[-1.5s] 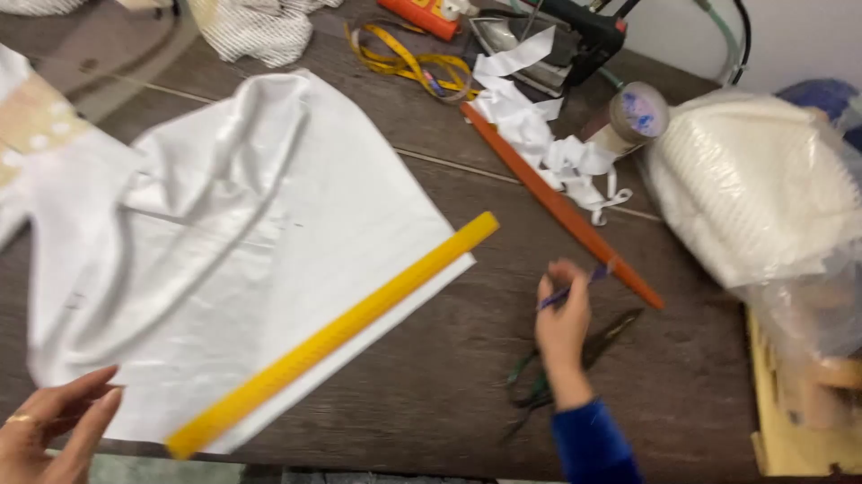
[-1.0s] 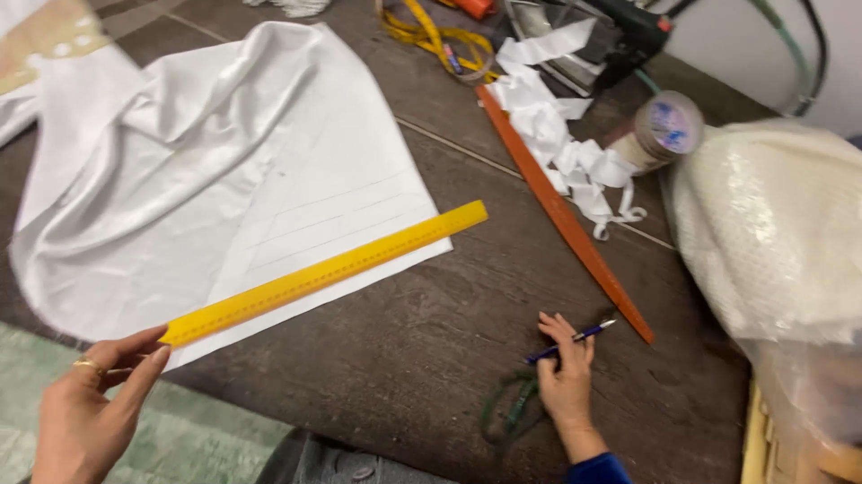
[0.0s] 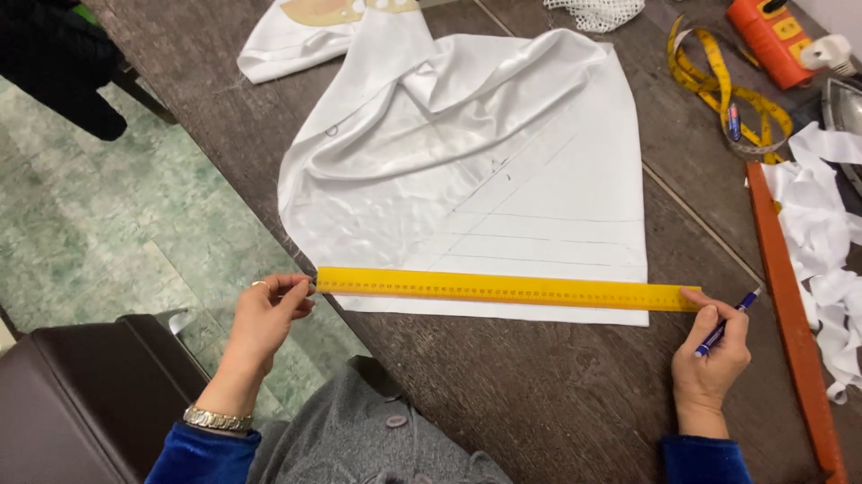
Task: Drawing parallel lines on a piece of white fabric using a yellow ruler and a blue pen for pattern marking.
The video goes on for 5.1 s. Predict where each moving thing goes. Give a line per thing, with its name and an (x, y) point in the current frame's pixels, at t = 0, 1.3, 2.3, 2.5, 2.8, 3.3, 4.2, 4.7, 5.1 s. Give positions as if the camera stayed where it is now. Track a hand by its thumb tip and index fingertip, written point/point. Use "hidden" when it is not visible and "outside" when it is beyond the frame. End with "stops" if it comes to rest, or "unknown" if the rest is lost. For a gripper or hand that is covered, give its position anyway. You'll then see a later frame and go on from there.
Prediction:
yellow ruler: (508, 289) (507, 289) (502, 268) (502, 264) (494, 266) (488, 267) (493, 273) (480, 272) (479, 273)
blue pen: (727, 321) (718, 320) (774, 303) (788, 302) (780, 306) (769, 308) (747, 308) (745, 303) (741, 303)
left hand: (305, 283)/(312, 282) (306, 282)/(312, 286) (301, 254)/(304, 254) (299, 251)/(292, 248) (299, 251)/(287, 248) (299, 255)/(296, 253) (306, 261)/(302, 262) stops
right hand: (711, 307)/(704, 304) (700, 306)/(689, 303) (753, 281)/(744, 285) (768, 276)/(765, 283) (756, 276)/(762, 284) (746, 280)/(748, 286) (721, 282)/(722, 286) (715, 283)/(715, 288) (712, 285)/(712, 288)

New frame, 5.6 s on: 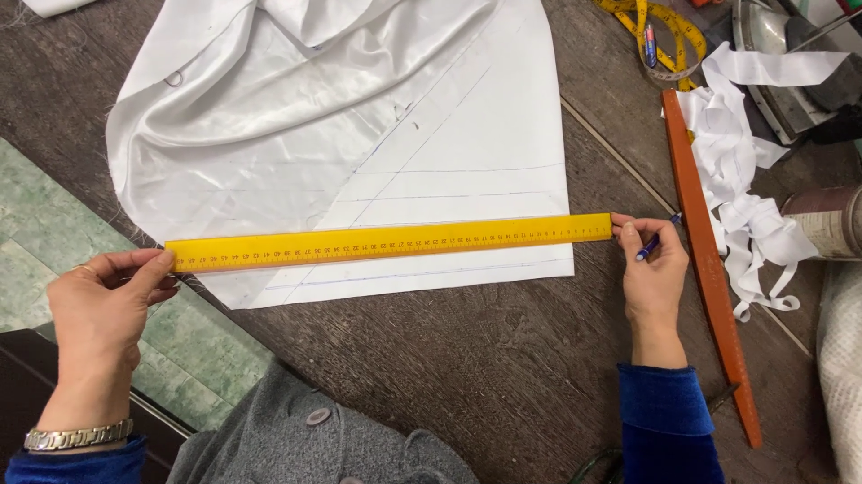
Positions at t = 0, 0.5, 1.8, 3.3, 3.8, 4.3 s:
yellow ruler: (391, 241) (403, 241) (396, 243) (409, 244) stops
blue pen: (656, 239) (656, 240) (656, 242) (330, 293) (324, 298) (348, 294)
left hand: (169, 250)/(162, 255) (172, 255)/(169, 257) (176, 252)/(171, 259) (300, 253)/(356, 254) stops
right hand: (626, 226)/(627, 229) (624, 227)/(626, 231) (626, 228)/(628, 233) (317, 301)/(306, 289) (308, 302)/(295, 292) (333, 299)/(322, 290)

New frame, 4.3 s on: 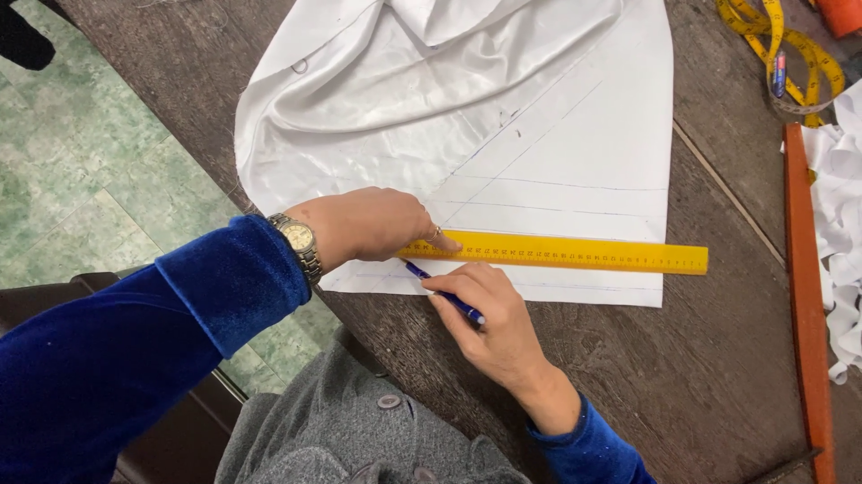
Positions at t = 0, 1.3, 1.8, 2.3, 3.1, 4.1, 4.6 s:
blue pen: (444, 292) (502, 302) (529, 304) (609, 307) (591, 306) (668, 315) (665, 312)
left hand: (388, 246)/(444, 248) (452, 240)/(502, 255) (464, 243)/(511, 254) (518, 256)/(486, 253) (539, 261)/(564, 260) (563, 255)/(580, 259) (581, 259)/(587, 260)
right hand: (430, 294)/(420, 284) (491, 307)/(486, 293) (517, 308)/(512, 294) (598, 309)/(591, 293) (578, 307)/(573, 297) (659, 311)/(653, 300) (655, 307)/(648, 296)

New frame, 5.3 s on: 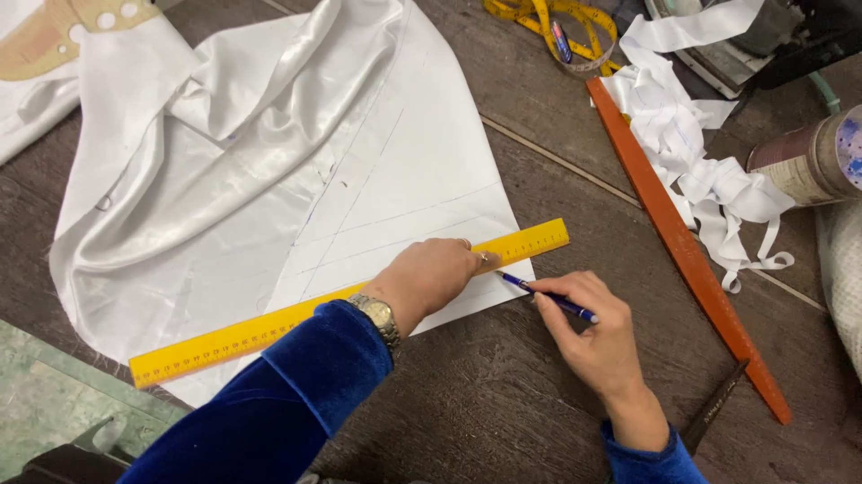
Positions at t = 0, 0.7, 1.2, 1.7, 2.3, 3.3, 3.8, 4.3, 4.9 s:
yellow ruler: (353, 298) (363, 298) (382, 287) (392, 284) (365, 298) (374, 294) (368, 296) (343, 298) (344, 274)
blue pen: (547, 296) (578, 282) (587, 278) (602, 240) (579, 241) (582, 239) (579, 240) (583, 236) (621, 186)
left hand: (459, 272)/(473, 268) (479, 263)/(510, 250) (482, 261)/(511, 249) (482, 262)/(514, 255) (424, 282)/(455, 256) (133, 382)/(144, 377) (135, 379)/(152, 376) (122, 376)/(116, 368) (107, 359)/(100, 354)
right hand: (536, 294)/(530, 287) (569, 283)/(561, 274) (580, 274)/(575, 269) (589, 251)/(581, 228) (568, 260)/(555, 245) (571, 253)/(558, 243) (570, 253)/(555, 244) (571, 252)/(557, 240) (603, 202)/(594, 196)

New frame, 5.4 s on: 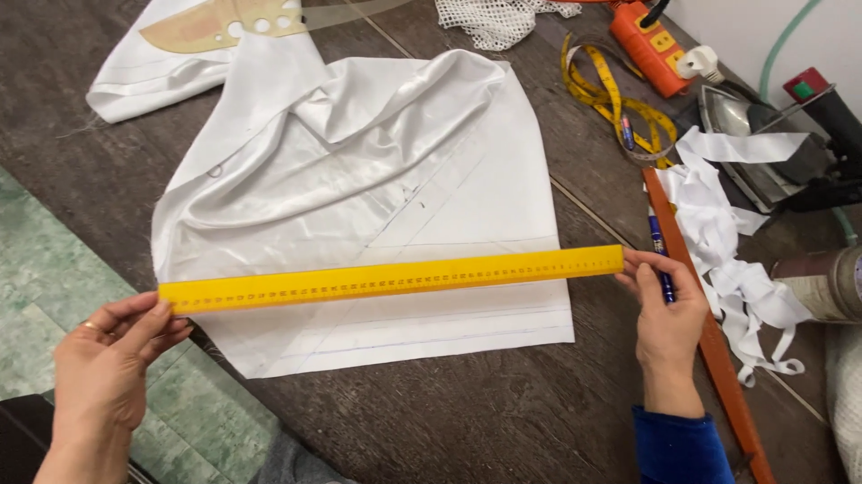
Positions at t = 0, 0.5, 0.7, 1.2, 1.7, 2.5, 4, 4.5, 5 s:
yellow ruler: (397, 278) (391, 279) (340, 307) (226, 433) outside outside (109, 202) (232, 126) (346, 64)
blue pen: (659, 246) (664, 234) (594, 234) (444, 322) (428, 378) (474, 409) (406, 319) (406, 377) (368, 434)
left hand: (165, 303)/(158, 300) (125, 312)/(118, 307) (62, 344)/(57, 329) outside outside/(300, 463) outside (279, 310)/(291, 298) (308, 304)/(326, 297) (374, 196)/(390, 198)
right hand: (643, 265)/(636, 256) (642, 251)/(650, 243) (574, 259)/(578, 248) (439, 352)/(432, 342) (422, 411)/(414, 398) (471, 435)/(459, 424) (385, 336)/(388, 324) (378, 384)/(391, 367) (348, 472)/(384, 441)

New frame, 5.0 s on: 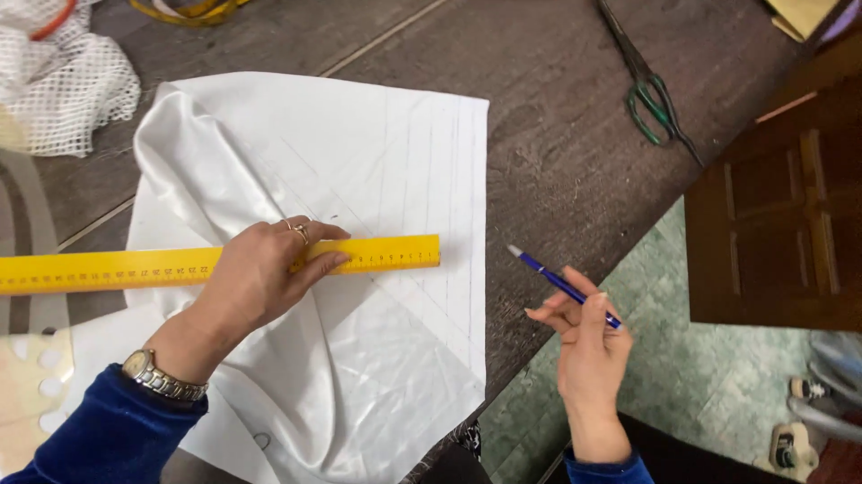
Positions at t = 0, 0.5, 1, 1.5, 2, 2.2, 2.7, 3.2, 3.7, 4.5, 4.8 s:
yellow ruler: (168, 266) (205, 286) (218, 276) (221, 283) (220, 284) (220, 289) (227, 291) (232, 285) stops
blue pen: (564, 285) (537, 313) (529, 309) (531, 319) (530, 319) (528, 320) (526, 323) stops
left hand: (341, 256)/(339, 242) (363, 289)/(364, 276) (369, 291)/(367, 277) (368, 293)/(359, 286) (368, 295)/(358, 291) (369, 298)/(359, 289) (372, 306)/(361, 293) (374, 300)/(365, 286) stops
right hand: (598, 301)/(567, 274) (534, 311)/(537, 311) (525, 310)/(521, 296) (528, 314)/(526, 312) (527, 314)/(519, 311) (524, 317)/(516, 308) (518, 317)/(512, 309) stops

